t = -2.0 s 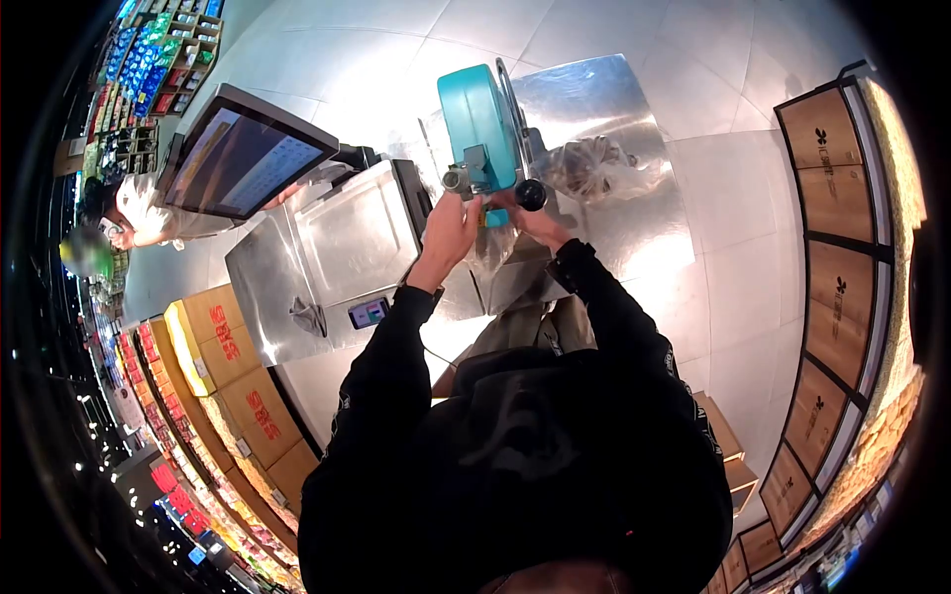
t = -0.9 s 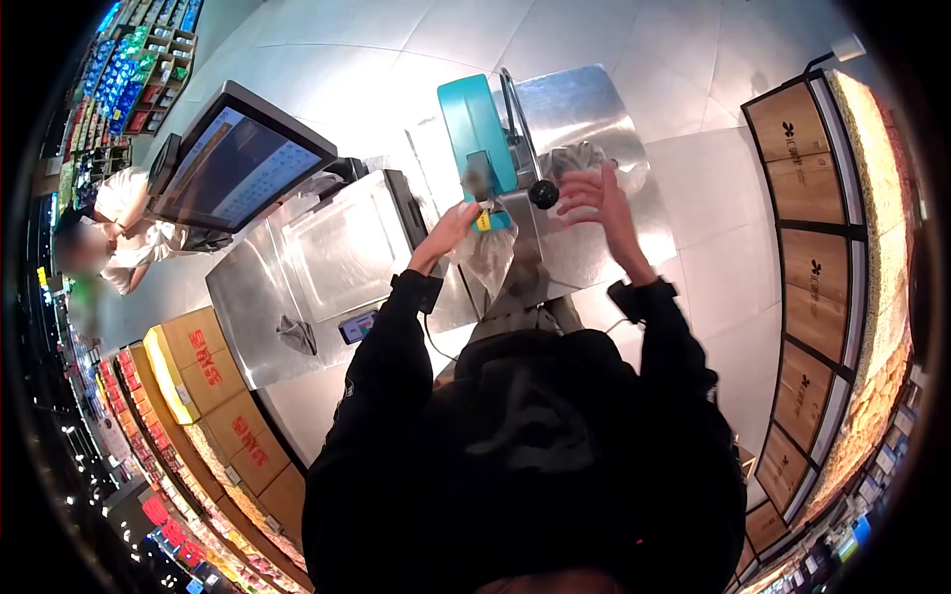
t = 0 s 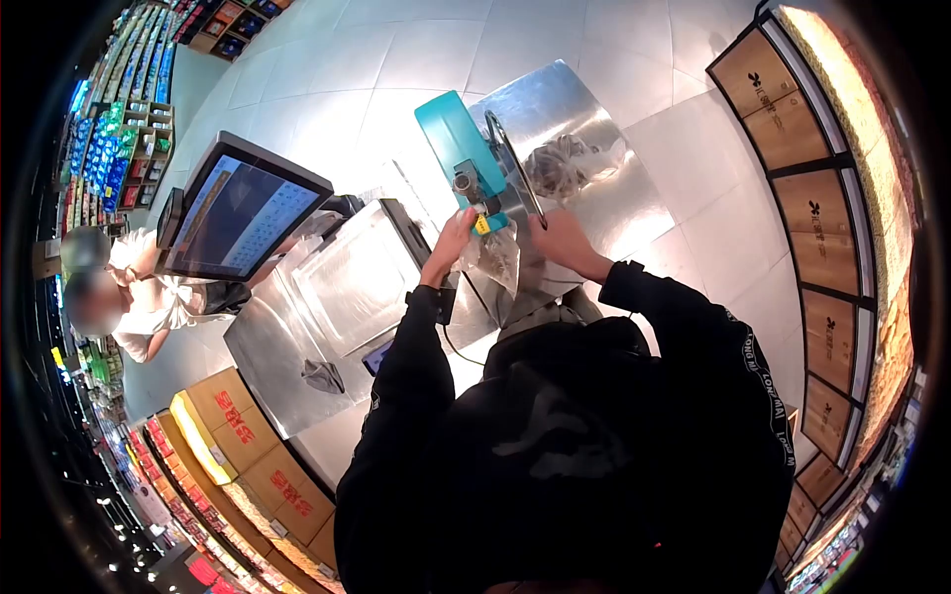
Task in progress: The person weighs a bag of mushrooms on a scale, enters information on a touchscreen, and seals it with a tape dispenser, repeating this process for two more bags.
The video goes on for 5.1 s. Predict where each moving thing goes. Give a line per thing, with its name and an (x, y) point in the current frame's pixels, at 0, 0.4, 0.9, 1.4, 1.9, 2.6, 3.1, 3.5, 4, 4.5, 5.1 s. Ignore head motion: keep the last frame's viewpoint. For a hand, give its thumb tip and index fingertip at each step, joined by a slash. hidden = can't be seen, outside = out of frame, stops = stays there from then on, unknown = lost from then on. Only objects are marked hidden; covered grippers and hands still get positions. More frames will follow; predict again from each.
clear bag of pale sliced mushrooms: (496, 258) (497, 265) (508, 255) (525, 272) (592, 298) (575, 245) (488, 306) (482, 279) (469, 305) stops
clear bag of brown mushrooms: (565, 165) (565, 165) (565, 165) (565, 165) (565, 165) (565, 165) (565, 165) (546, 175) (629, 183) (643, 344) (500, 422)
metal sealer lever with black knob: (547, 230) (555, 267) (525, 181) stops
left hand: (473, 205)/(482, 208) (472, 207)/(480, 217) (475, 209)/(466, 216) (520, 212)/(509, 209) (573, 214)/(565, 217) (541, 293)/(529, 289) (456, 314)/(447, 312) (451, 314)/(446, 310) (557, 326)/(540, 297) (608, 301)/(608, 270) (468, 399)/(482, 377)
right hand: (530, 212)/(545, 231) (543, 252)/(553, 263) (512, 165)/(523, 194) (552, 210)/(547, 189) (609, 231)/(609, 239) (558, 289)/(549, 275) (604, 200)/(612, 178) (567, 172)/(573, 157) (659, 151)/(672, 176) (645, 297)/(604, 308) (476, 387)/(459, 376)

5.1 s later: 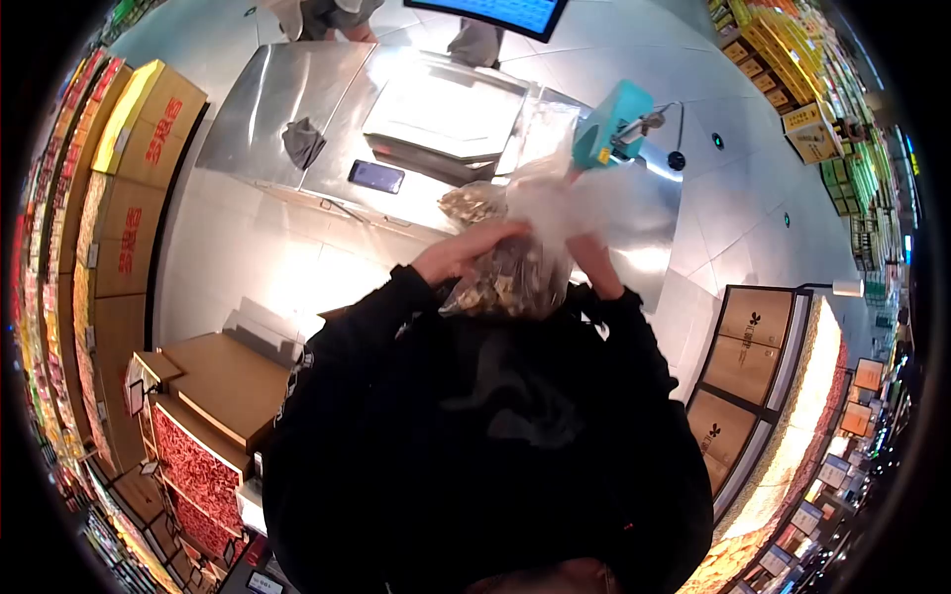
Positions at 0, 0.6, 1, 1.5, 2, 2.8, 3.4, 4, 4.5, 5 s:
clear bag of brown mushrooms: (513, 270) (424, 162) (435, 114) (437, 133) (437, 95) (449, 109) (440, 108) stops
left hand: (524, 218)/(531, 224) (454, 116)/(463, 100) (390, 51)/(412, 58) (422, 64)/(430, 60) (403, 69)/(410, 76) (395, 80)/(413, 78) (396, 84)/(402, 84) (397, 76)/(403, 78) (398, 78)/(401, 81) (333, 127)/(331, 134)
right hand: (550, 212)/(547, 192) (407, 33)/(399, 8) (503, 76)/(473, 70) (474, 102)/(439, 103) (441, 104)/(427, 98) (461, 101)/(457, 92) (449, 119)/(462, 111) (462, 148)/(461, 148) (437, 9)/(443, 0) outside

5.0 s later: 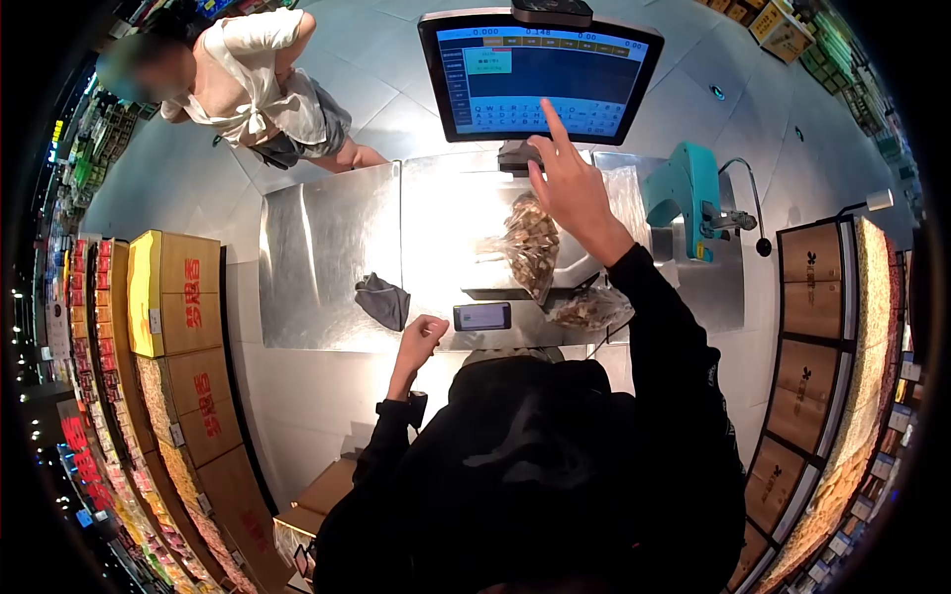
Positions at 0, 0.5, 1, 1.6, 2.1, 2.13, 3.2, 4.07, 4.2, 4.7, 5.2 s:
left hand: (448, 319)/(444, 321) (408, 323)/(410, 328) (422, 315)/(424, 319) (469, 302)/(469, 306) (468, 309)/(469, 314) (469, 308)/(470, 313) (484, 231)/(488, 249) (485, 229)/(488, 240) (490, 227)/(491, 235) (505, 225)/(506, 227) (519, 221)/(504, 217)
right hand: (536, 162)/(538, 143) (513, 122)/(507, 103) (552, 251)/(554, 240) (601, 294)/(607, 286) (597, 285)/(601, 281) (597, 285)/(601, 282) (607, 295)/(610, 300) (650, 367)/(644, 374) (634, 352)/(645, 361) (641, 370)/(644, 371) (663, 323)/(673, 314)

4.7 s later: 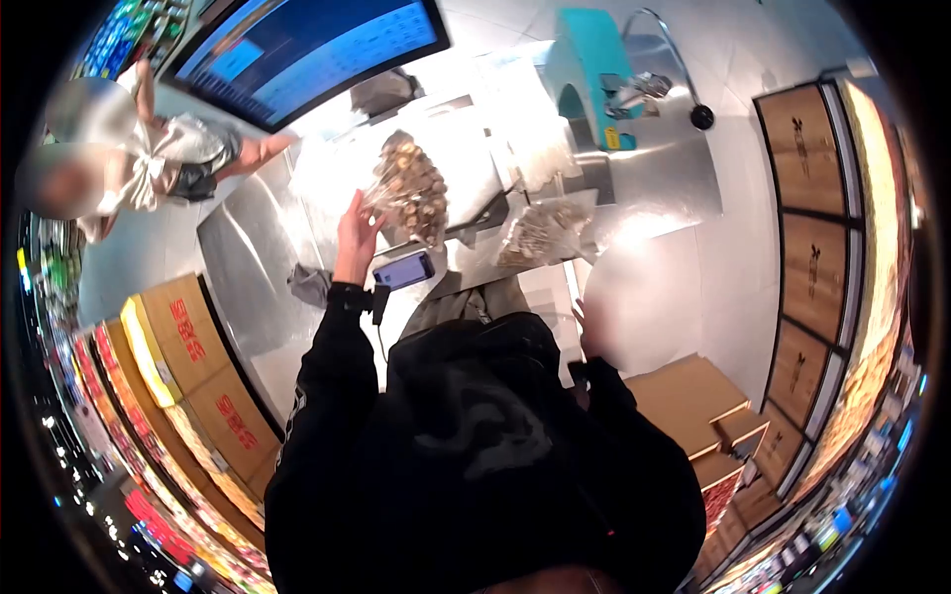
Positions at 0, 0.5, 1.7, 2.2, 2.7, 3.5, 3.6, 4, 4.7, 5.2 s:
clear bag of pale sliced mushrooms: (547, 235) (547, 235) (511, 237) (536, 235) (545, 229) (559, 223) (559, 225) (562, 223) stops
white printed price label: hidden hidden (594, 229) (608, 230) (603, 226) (607, 227) (608, 229) (611, 228) (612, 228) (633, 239)
left hand: (358, 188)/(366, 187) (364, 181)/(358, 179) (581, 215)/(579, 213) (573, 231)/(570, 228) (595, 218)/(591, 214) (588, 181)/(578, 183) (588, 182)/(577, 183) (589, 181)/(586, 179) (586, 178)/(586, 178) (580, 160)/(572, 158)
right hand: (590, 292)/(599, 291) (575, 246)/(588, 232) (595, 231)/(601, 228) (620, 230)/(625, 229) (608, 229)/(615, 223) (615, 240)/(614, 232) (619, 244)/(613, 234) (625, 245)/(616, 232) (627, 247)/(618, 234) (637, 242)/(647, 240)

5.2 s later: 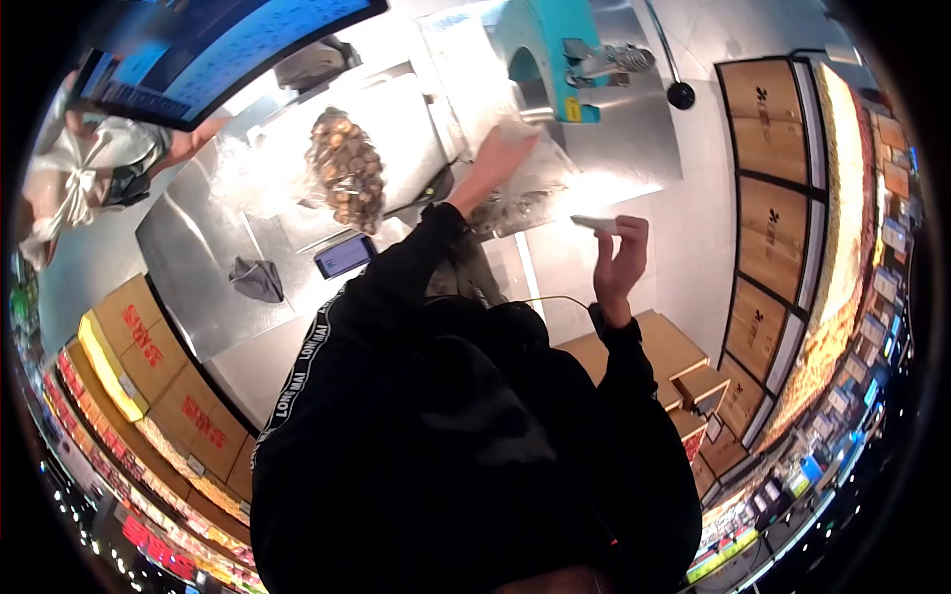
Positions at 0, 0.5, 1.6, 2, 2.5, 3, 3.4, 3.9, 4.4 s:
clear bag of pale sliced mushrooms: (519, 199) (469, 239) stops
clear bag of brown mushrooms: (345, 168) (344, 173) (332, 260) (340, 315) (325, 316) (315, 262) (288, 341) (350, 330) (370, 317)
white printed price label: (594, 224) (484, 227) hidden hidden hidden hidden (315, 233) (355, 247) (409, 245)
left hand: (534, 133)/(523, 130) (293, 182)/(294, 197) (222, 326)/(197, 313) (262, 379)/(231, 364) (216, 384)/(180, 373) (207, 348)/(170, 330) (151, 341)/(193, 349) (274, 337)/(272, 311) (334, 334)/(319, 287)
right hand: (599, 227)/(610, 226) (492, 255)/(488, 228) (332, 279)/(308, 247) (302, 320)/(279, 253) (282, 329)/(265, 254) (307, 269)/(303, 212) (303, 278)/(328, 212) (328, 288)/(358, 227) (384, 267)/(397, 222)

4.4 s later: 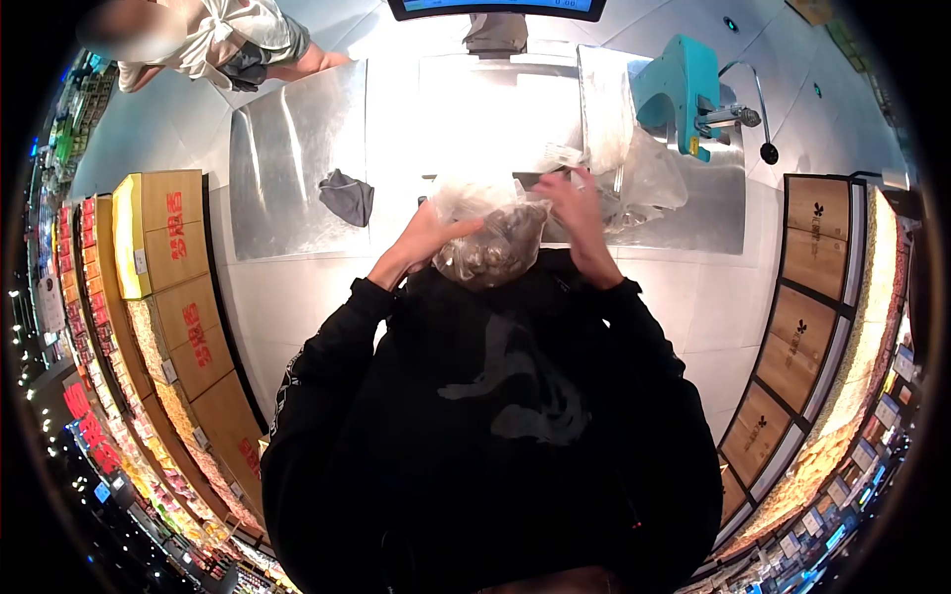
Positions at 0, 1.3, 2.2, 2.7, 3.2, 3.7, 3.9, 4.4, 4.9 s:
clear bag of brown mushrooms: (490, 242) (491, 246) (479, 243) (511, 195) (548, 251) (717, 236) (721, 254) (697, 183) (699, 189)
white printed price label: (574, 180) (517, 240) (501, 227) (589, 224) (666, 225) (724, 229) hidden hidden hidden
left hand: (482, 221)/(476, 184) (494, 215)/(495, 177) (475, 205)/(481, 174) (481, 198)/(495, 146) (457, 197)/(502, 173) (686, 272)/(664, 269) (725, 239)/(720, 226) (708, 146)/(702, 136) (691, 133)/(676, 126)
right hand: (553, 184)/(564, 163) (521, 281)/(527, 235) (507, 293)/(492, 233) (518, 195)/(500, 156) (540, 184)/(536, 196) (689, 263)/(687, 255) (727, 241)/(728, 236) (689, 143)/(683, 141) (684, 148)/(685, 135)

